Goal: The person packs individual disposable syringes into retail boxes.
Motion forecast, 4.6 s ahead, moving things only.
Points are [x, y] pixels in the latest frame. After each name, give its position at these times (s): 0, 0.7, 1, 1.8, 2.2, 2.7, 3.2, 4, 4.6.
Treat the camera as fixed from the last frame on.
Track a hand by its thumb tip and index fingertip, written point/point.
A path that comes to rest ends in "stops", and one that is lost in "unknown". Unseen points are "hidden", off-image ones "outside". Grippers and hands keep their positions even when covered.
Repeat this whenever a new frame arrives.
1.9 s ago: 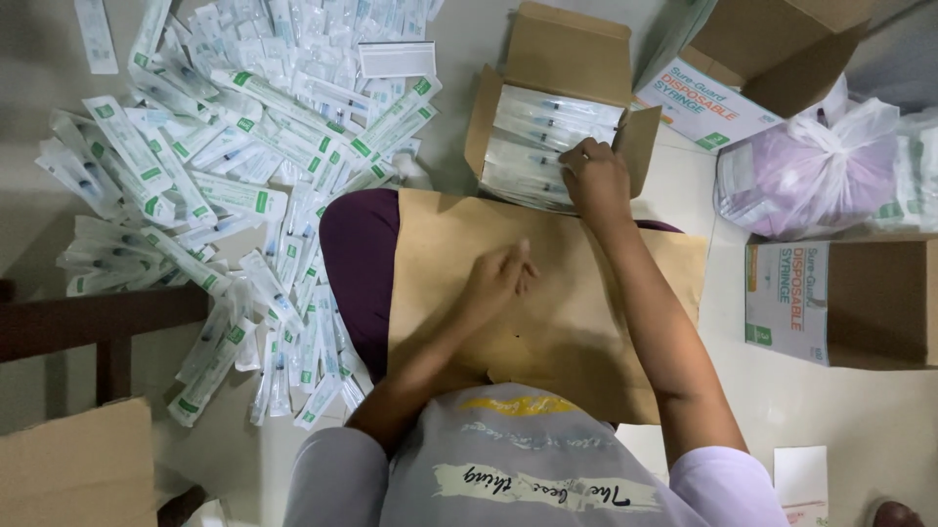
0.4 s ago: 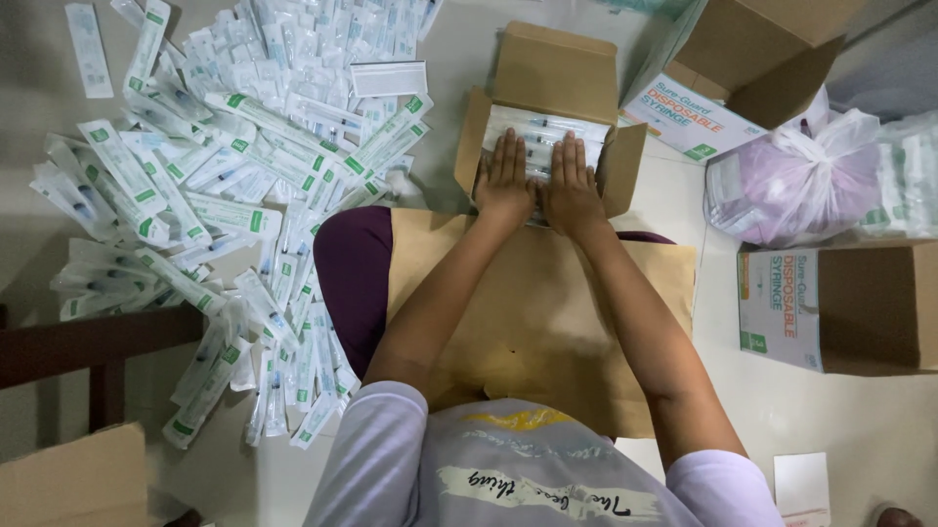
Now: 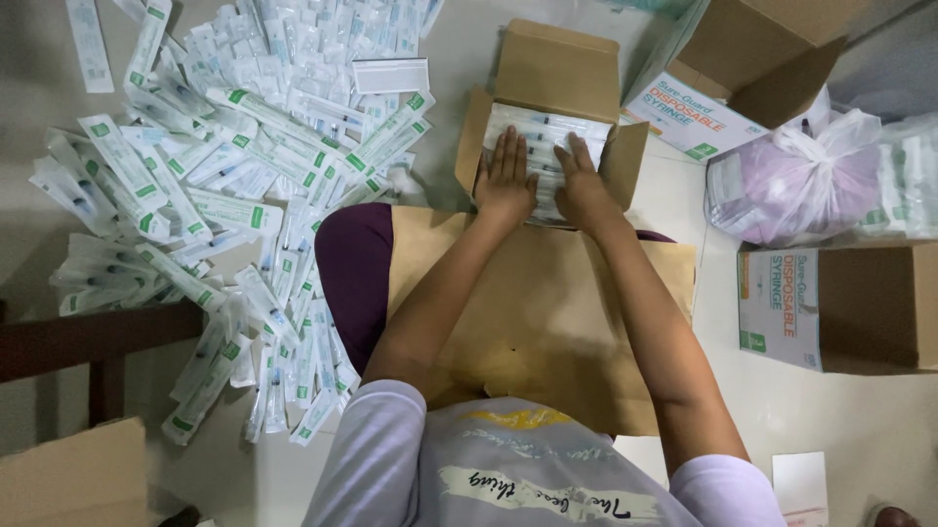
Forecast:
left hand: [535, 173]/[518, 135] [531, 185]/[523, 146] [531, 185]/[524, 144] [529, 186]/[522, 143] [531, 185]/[522, 142] [525, 182]/[518, 142] [523, 180]/[519, 138] [221, 284]/[198, 277] [223, 264]/[204, 248]
right hand: [561, 191]/[561, 148] [557, 190]/[557, 189] [556, 191]/[557, 188] [554, 190]/[554, 187] [555, 190]/[553, 185] [550, 171]/[549, 138] [546, 172]/[548, 142] [399, 315]/[394, 305] [388, 330]/[379, 313]

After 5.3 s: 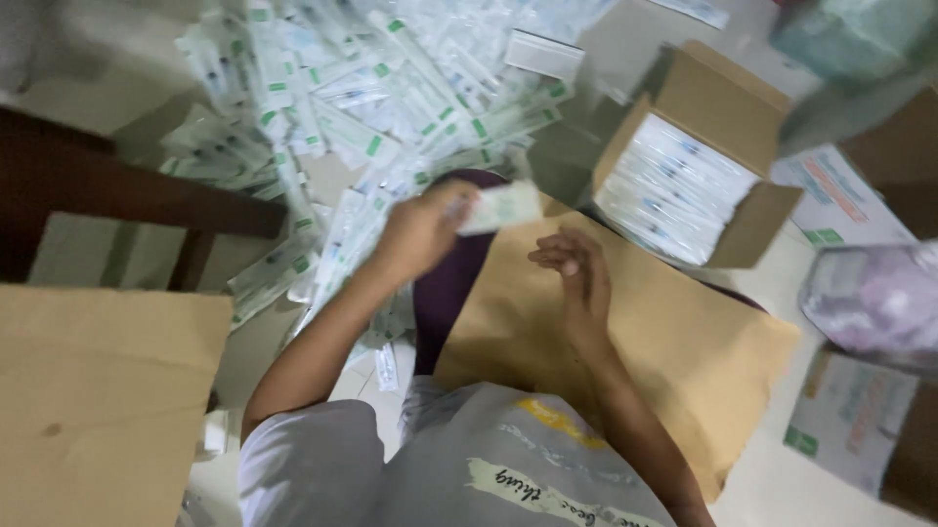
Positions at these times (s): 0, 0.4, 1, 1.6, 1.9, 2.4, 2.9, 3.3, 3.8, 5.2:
wrapped syringe with white label: [495, 208] [612, 295] [679, 299] [673, 293] [690, 300] [660, 215] [662, 212] hidden hidden hidden
left hand: [467, 206]/[470, 195] [587, 289]/[577, 263] [610, 262]/[608, 257] [594, 261]/[604, 239] [611, 317]/[629, 307] [647, 329]/[655, 312] [665, 289]/[677, 268] [679, 189]/[695, 148] [672, 194]/[688, 149] [668, 183]/[680, 162]
right hand: [559, 259]/[555, 236] [650, 304]/[652, 301] [753, 336]/[746, 332] [762, 335]/[740, 320] [653, 316]/[667, 307] [688, 243]/[692, 230] [675, 235]/[691, 221] [684, 192]/[713, 157] [676, 194]/[706, 161] [669, 203]/[693, 166]

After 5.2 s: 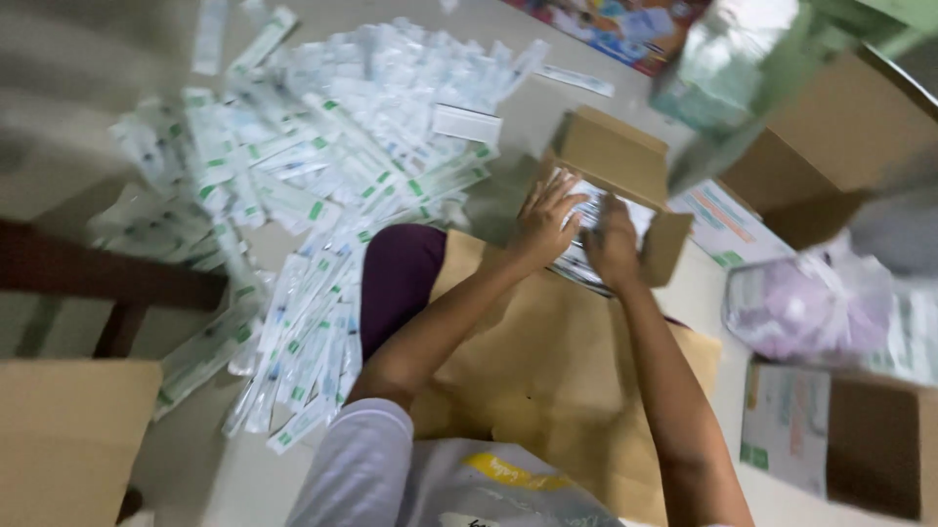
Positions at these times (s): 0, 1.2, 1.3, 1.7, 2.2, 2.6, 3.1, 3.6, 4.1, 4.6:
bunch of green-labelled syringe packets: hidden hidden hidden [308, 161] [358, 191] [472, 254] [524, 350] [522, 345] [527, 339] [268, 278]
left hand: [578, 214]/[585, 195] [347, 175]/[332, 181] [359, 173]/[343, 181] [324, 197]/[316, 194] [338, 211]/[344, 212] [454, 289]/[431, 262] [523, 354]/[525, 346] [512, 346]/[524, 328] [518, 343]/[527, 324] [290, 278]/[262, 265]
right hand: [585, 232]/[599, 198] [498, 324]/[491, 313] [499, 325]/[492, 314] [503, 320]/[496, 311] [511, 314]/[502, 306] [513, 315]/[527, 274] [525, 349]/[521, 339] [530, 353]/[523, 329] [533, 341]/[527, 321] [498, 357]/[495, 329]

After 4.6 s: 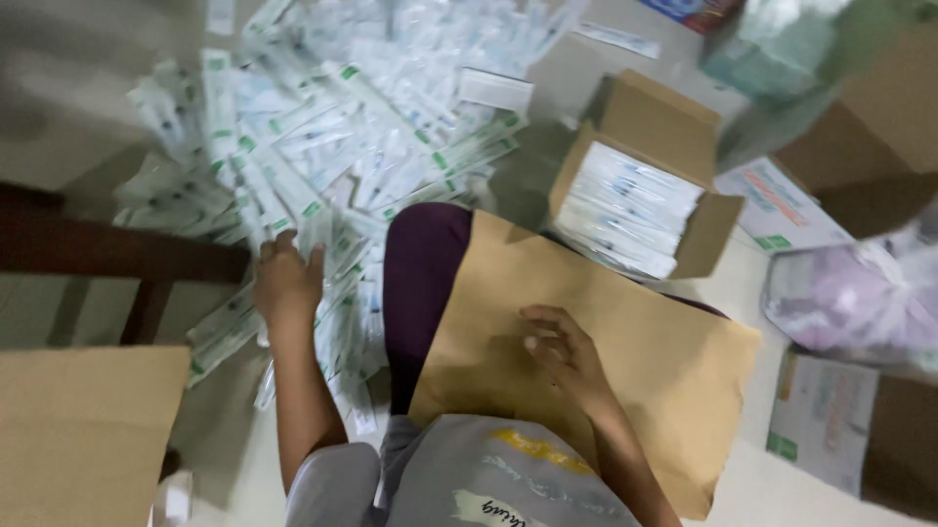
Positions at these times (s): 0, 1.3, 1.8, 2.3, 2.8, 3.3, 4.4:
bunch of green-labelled syringe packets: [300, 249] [312, 289] stops
wrapped syringe with white label: hidden [513, 286] [591, 297] [631, 300] [635, 221] [624, 203] hidden
left hand: [321, 249]/[293, 234] [514, 295]/[550, 266] [544, 265]/[550, 258] [563, 280]/[566, 271] [622, 291]/[616, 244] [624, 245]/[631, 218] [605, 208]/[613, 177]
right hand: [530, 342]/[528, 313] [558, 323]/[555, 307] [639, 326]/[633, 328] [704, 340]/[683, 325] [659, 244]/[668, 234] [648, 228]/[656, 216] [619, 209]/[638, 180]

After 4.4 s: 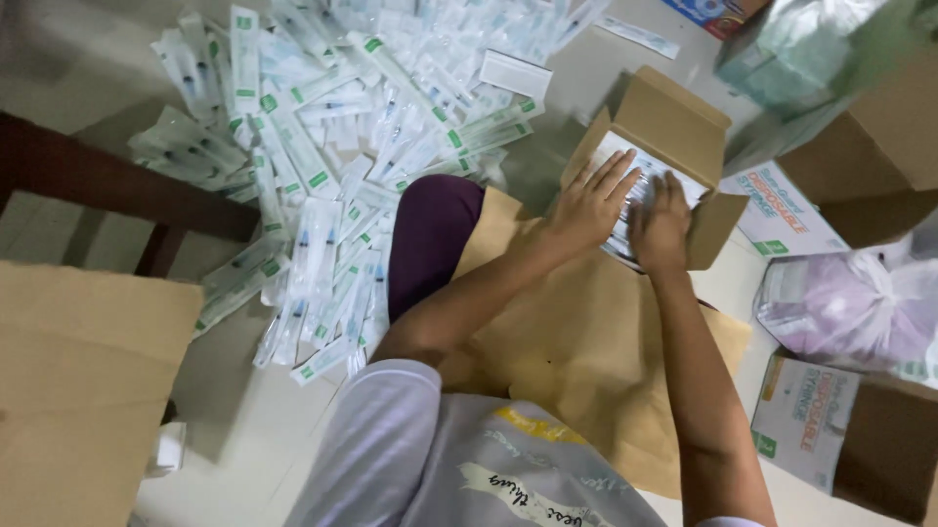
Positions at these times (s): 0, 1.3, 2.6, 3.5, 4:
wrapped syringe with white label: hidden [435, 162] [638, 229] hidden hidden
left hand: [623, 201]/[634, 170] [416, 167]/[417, 158] [589, 205]/[599, 189] [639, 199]/[658, 167] [624, 205]/[631, 169]
right hand: [636, 204]/[658, 176] [626, 274]/[620, 264] [687, 257]/[699, 248] [640, 212]/[669, 181] [624, 214]/[655, 182]

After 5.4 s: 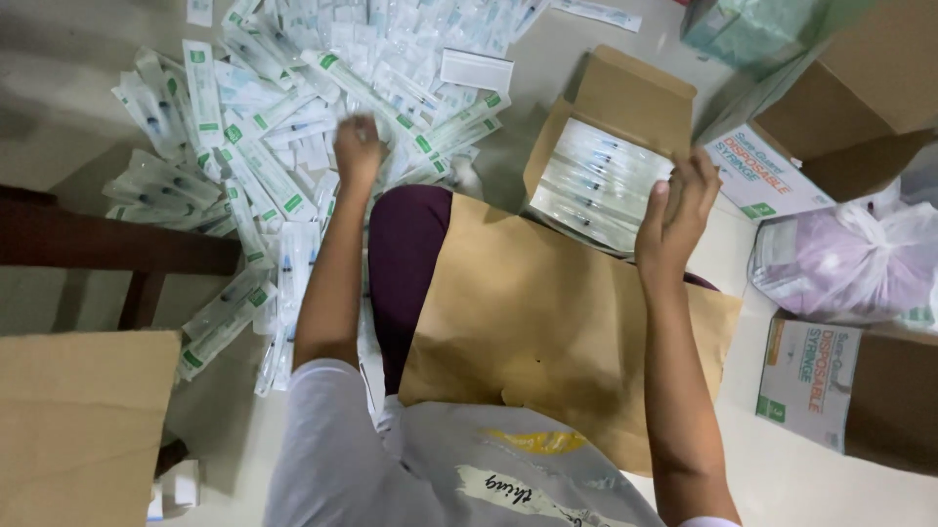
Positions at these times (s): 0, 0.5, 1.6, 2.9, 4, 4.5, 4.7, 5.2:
wrapped syringe with white label: hidden [371, 150] [465, 213] [625, 304] [622, 287] [634, 269] [627, 263] [646, 278]
left hand: [370, 120]/[366, 118] [371, 182]/[361, 170] [436, 222]/[427, 226] [560, 293]/[564, 280] [548, 250]/[564, 247] [592, 314]/[603, 316] [596, 318]/[608, 320] [594, 315]/[594, 311]
right hand: [660, 183]/[679, 157] [690, 248]/[677, 233] [604, 257]/[580, 244] [694, 312]/[674, 316] [698, 320]/[678, 315] [626, 306]/[649, 282] [619, 296]/[648, 281] [643, 294]/[660, 274]

